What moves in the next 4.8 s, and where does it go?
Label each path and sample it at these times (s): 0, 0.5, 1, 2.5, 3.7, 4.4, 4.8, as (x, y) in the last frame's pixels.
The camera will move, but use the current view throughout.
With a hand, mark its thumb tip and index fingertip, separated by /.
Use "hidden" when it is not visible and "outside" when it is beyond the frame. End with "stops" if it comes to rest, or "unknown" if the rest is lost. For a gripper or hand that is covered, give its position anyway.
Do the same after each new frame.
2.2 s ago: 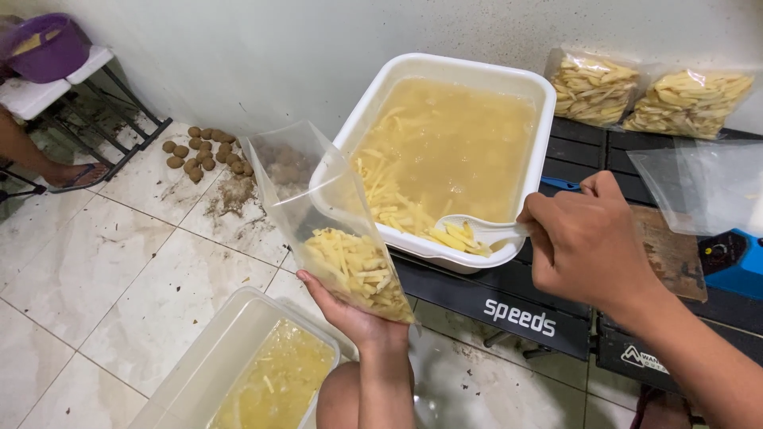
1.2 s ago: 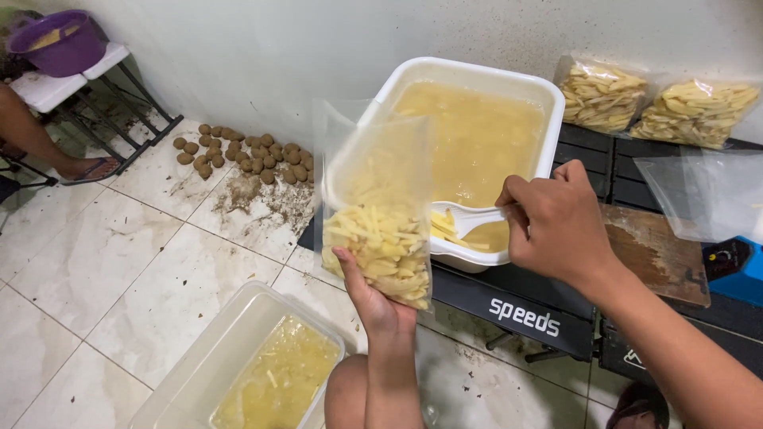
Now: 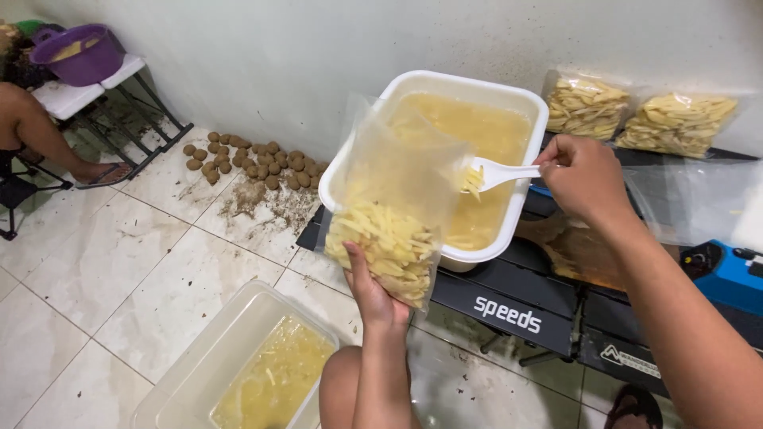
clear plastic bag of potato strips: (393, 212) (485, 232) (566, 267) (673, 304) (625, 292) (558, 264) (547, 261)
white plastic spoon: (501, 173) (665, 135) outside outside outside outside (710, 260)
left hand: (347, 240)/(356, 222) (434, 263)/(404, 231) (516, 316)/(461, 273) (626, 336)/(595, 287) (618, 358)/(539, 289) (551, 321)/(474, 271) (532, 326)/(454, 265)
right hand: (549, 169)/(536, 169) (740, 145)/(735, 139) outside outside outside outside outside

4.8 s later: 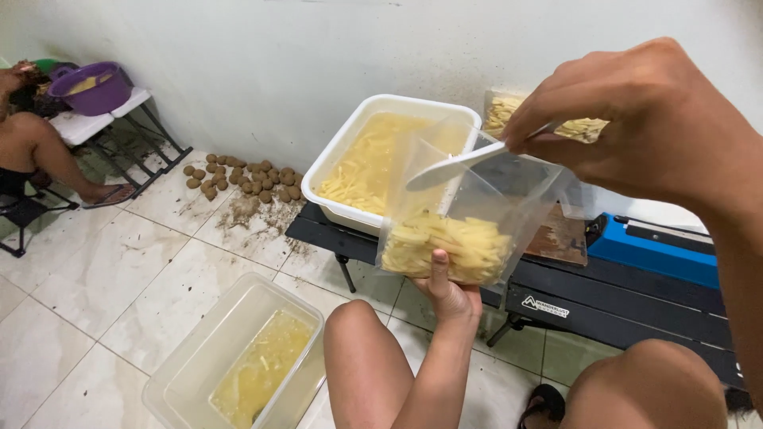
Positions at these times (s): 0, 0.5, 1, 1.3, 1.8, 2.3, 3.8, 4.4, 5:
clear plastic bag of potato strips: (459, 214) (458, 222) (453, 201) (446, 165) (519, 127) (609, 176) (563, 200) (560, 205) (495, 168)
white plastic spoon: (467, 162) (466, 194) (614, 149) (541, 221) (532, 233) hidden (536, 246) stops
left hand: (442, 252)/(402, 228) (447, 250)/(413, 228) (422, 233)/(410, 219) (401, 201)/(415, 168) (468, 146)/(471, 137) (554, 171)/(517, 199) (549, 191)/(542, 181) (530, 189)/(529, 197) (474, 175)/(481, 173)
right hand: (515, 152)/(513, 148) (505, 191)/(506, 188) (658, 191)/(680, 196) (555, 233)/(568, 243) (542, 240)/(555, 250) (606, 222)/(654, 181) (552, 237)/(589, 201) (583, 205)/(588, 210) (481, 137)/(517, 151)

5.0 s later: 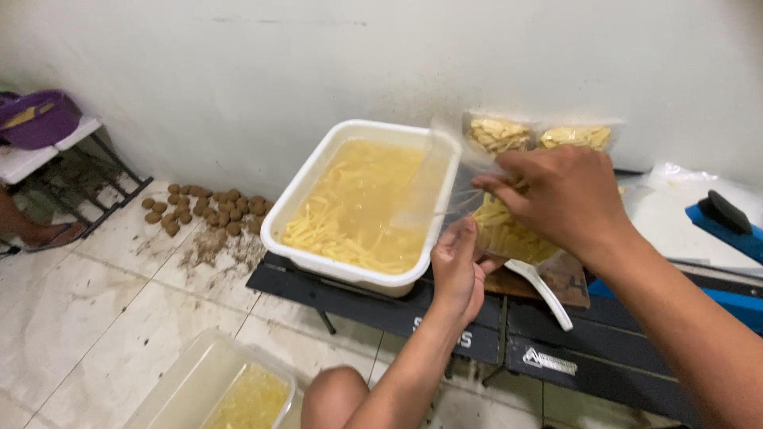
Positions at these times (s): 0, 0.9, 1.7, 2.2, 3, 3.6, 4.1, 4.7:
clear plastic bag of potato strips: (495, 214) (467, 182) (500, 127) (508, 136) (509, 134) (498, 194) (561, 242) (531, 287)
left hand: (470, 222)/(475, 215) (442, 182)/(459, 169) (460, 171)/(474, 174) (477, 170)/(498, 155) (480, 173)/(495, 160) (479, 205)/(471, 196) (524, 330)/(500, 274) (458, 307)/(461, 272)
right hand: (477, 180)/(521, 196) (415, 150)/(448, 144) (419, 158)/(445, 145) (452, 129)/(445, 160) (455, 134)/(446, 162) (476, 163)/(515, 179) (599, 222)/(595, 238) (567, 300)/(572, 260)

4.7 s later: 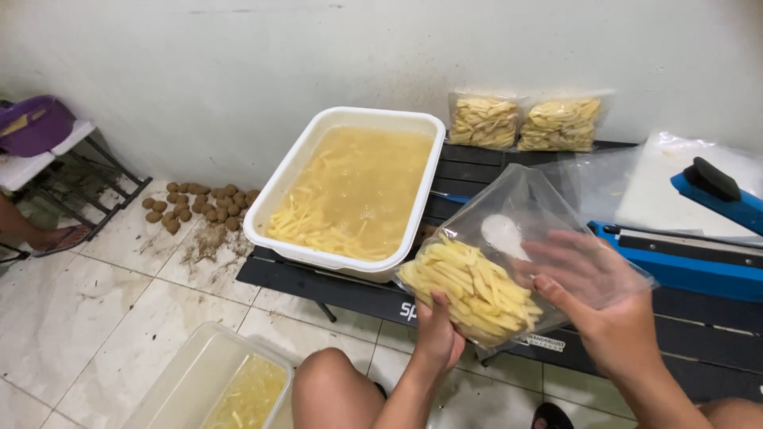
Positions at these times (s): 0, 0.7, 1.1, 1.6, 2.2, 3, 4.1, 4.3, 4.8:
clear plastic bag of potato strips: (507, 268) (464, 264) (487, 260) (543, 259) (517, 273) (511, 290) (494, 162) (483, 131) (478, 135)
left hand: (435, 292)/(442, 257) (468, 307)/(424, 269) (463, 306)/(428, 267) (501, 252)/(495, 236) (459, 253)/(468, 260) (470, 284)/(475, 281) (454, 267)/(424, 231) (455, 265)/(438, 238) (456, 264)/(438, 237)
right hand: (537, 280)/(545, 239) (507, 284)/(508, 281) (531, 265)/(523, 263) (580, 246)/(575, 246) (578, 248)/(553, 262) (558, 274)/(551, 278) (497, 184)/(501, 148) (477, 152)/(483, 109) (469, 148)/(475, 111)

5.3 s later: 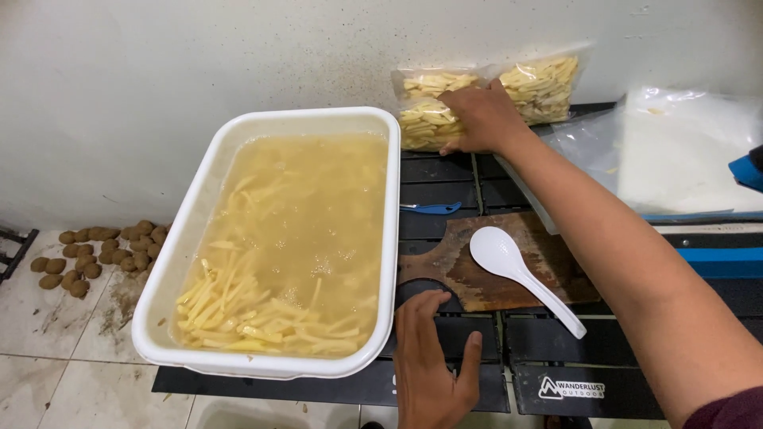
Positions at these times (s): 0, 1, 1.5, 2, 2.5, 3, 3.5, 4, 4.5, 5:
clear plastic bag of potato strips: (439, 124) (487, 341) (509, 355) (560, 384) (612, 400) (665, 425) (635, 400) (624, 402) outside outside
left hand: (472, 330)/(450, 296) (482, 392)/(466, 308) (432, 426)/(448, 304) (475, 410)/(471, 316) (531, 393)/(528, 325) outside/(635, 428) outside outside outside/(530, 372) outside
right hand: (438, 157)/(434, 96) (501, 397)/(522, 312) (596, 421)/(551, 335) (689, 403)/(701, 396) (717, 422)/(748, 424) (684, 366)/(733, 368) (665, 349)/(696, 340) (672, 334)/(743, 365) (679, 418)/(695, 415) outside

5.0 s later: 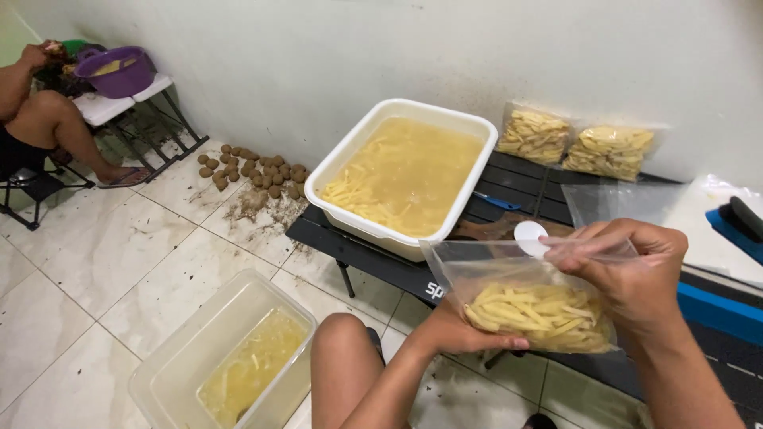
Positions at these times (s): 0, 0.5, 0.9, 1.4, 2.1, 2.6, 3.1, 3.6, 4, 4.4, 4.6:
clear plastic bag of potato strips: (531, 298) (410, 253) (328, 265) (312, 261) (290, 247) (291, 245) (290, 239) stops
white plastic spoon: (539, 248) (541, 258) (559, 238) (459, 145) (415, 192) (417, 191) (423, 206) (432, 200) (434, 190) (419, 204) (417, 207)
left hand: (522, 351)/(525, 314) (415, 296)/(403, 257) (338, 263)/(327, 241) (311, 253)/(294, 237) (257, 272)/(268, 241) (311, 254)/(277, 239) (307, 241)/(268, 237) stops
right hand: (557, 263)/(573, 260) (545, 278)/(563, 270) (569, 260)/(573, 262) (489, 144)/(485, 160) (437, 174)/(433, 181) (448, 180)/(453, 186) (433, 193)/(431, 198) (445, 188)/(442, 194) (446, 177)/(442, 182) (428, 193)/(426, 201) (427, 197)/(427, 202)

